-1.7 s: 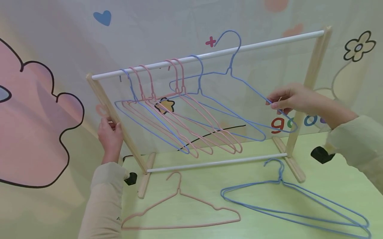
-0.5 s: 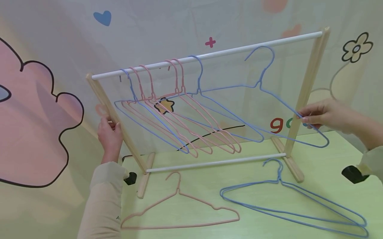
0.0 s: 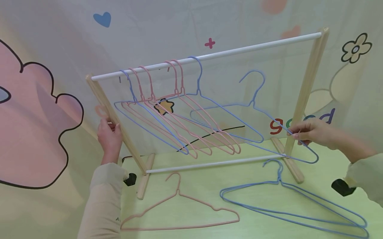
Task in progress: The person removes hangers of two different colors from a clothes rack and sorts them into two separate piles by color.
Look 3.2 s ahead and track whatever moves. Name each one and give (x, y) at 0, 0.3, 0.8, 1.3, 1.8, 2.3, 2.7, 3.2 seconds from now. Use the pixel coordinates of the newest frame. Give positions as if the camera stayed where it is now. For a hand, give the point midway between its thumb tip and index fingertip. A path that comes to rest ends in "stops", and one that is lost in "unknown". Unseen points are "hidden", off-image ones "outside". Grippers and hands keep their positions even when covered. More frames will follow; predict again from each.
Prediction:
blue wire hanger: (253, 123) (245, 136) (233, 150) (221, 164) (205, 184) (193, 199) (206, 195) (226, 184)
right hand: (285, 137) (277, 146) (263, 159) (250, 170) (236, 182) (227, 191) (238, 189) (257, 183)

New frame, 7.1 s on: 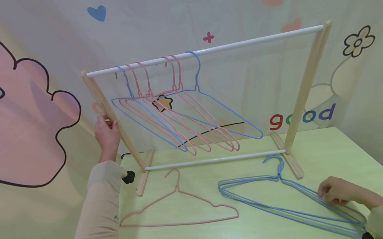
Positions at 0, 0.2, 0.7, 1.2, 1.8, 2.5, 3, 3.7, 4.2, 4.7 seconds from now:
blue wire hanger: (204, 109) (204, 109) (204, 109) (204, 109) (204, 109) (205, 109) (207, 105) (229, 102) (244, 109) (255, 121)

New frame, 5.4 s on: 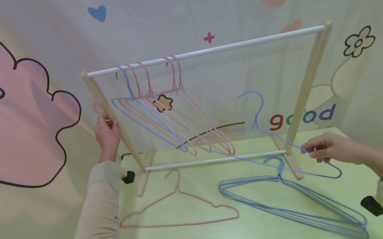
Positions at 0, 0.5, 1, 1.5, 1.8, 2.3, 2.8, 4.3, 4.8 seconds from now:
blue wire hanger: (262, 147) (264, 161) (272, 173) (278, 184) (282, 186) (285, 191) (287, 196) stops
right hand: (299, 152) (302, 166) (310, 179) (317, 189) (320, 190) (317, 192) (321, 198) (283, 159) (266, 137)

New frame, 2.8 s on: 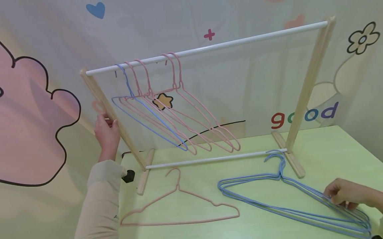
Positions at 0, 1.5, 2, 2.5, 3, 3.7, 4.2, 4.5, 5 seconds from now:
pink wire hanger: (190, 110) (190, 110) (190, 110) (190, 110) (190, 110) (189, 112) (192, 99) (201, 96) (218, 95)
right hand: (323, 197) (285, 158) (267, 136) (246, 121) (225, 116) (209, 117) (214, 112) (225, 110) (246, 109)

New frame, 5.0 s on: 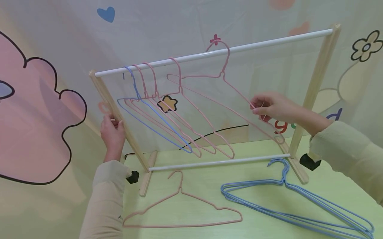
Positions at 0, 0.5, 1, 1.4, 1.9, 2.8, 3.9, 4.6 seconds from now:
pink wire hanger: (223, 98) (238, 111) (240, 128) (234, 142) (224, 159) (203, 182) (182, 205) (181, 208)
right hand: (251, 113) (265, 124) (266, 137) (260, 150) (249, 163) (231, 179) (210, 195) (209, 199)

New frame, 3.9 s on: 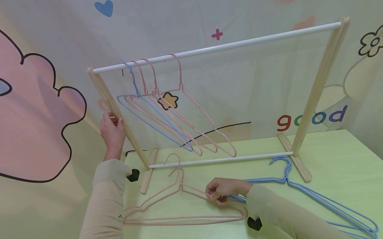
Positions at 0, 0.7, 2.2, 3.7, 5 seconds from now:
pink wire hanger: (189, 114) (189, 114) (189, 114) (188, 114) (210, 108)
right hand: (211, 193) (210, 198) (220, 159) (211, 119) (237, 123)

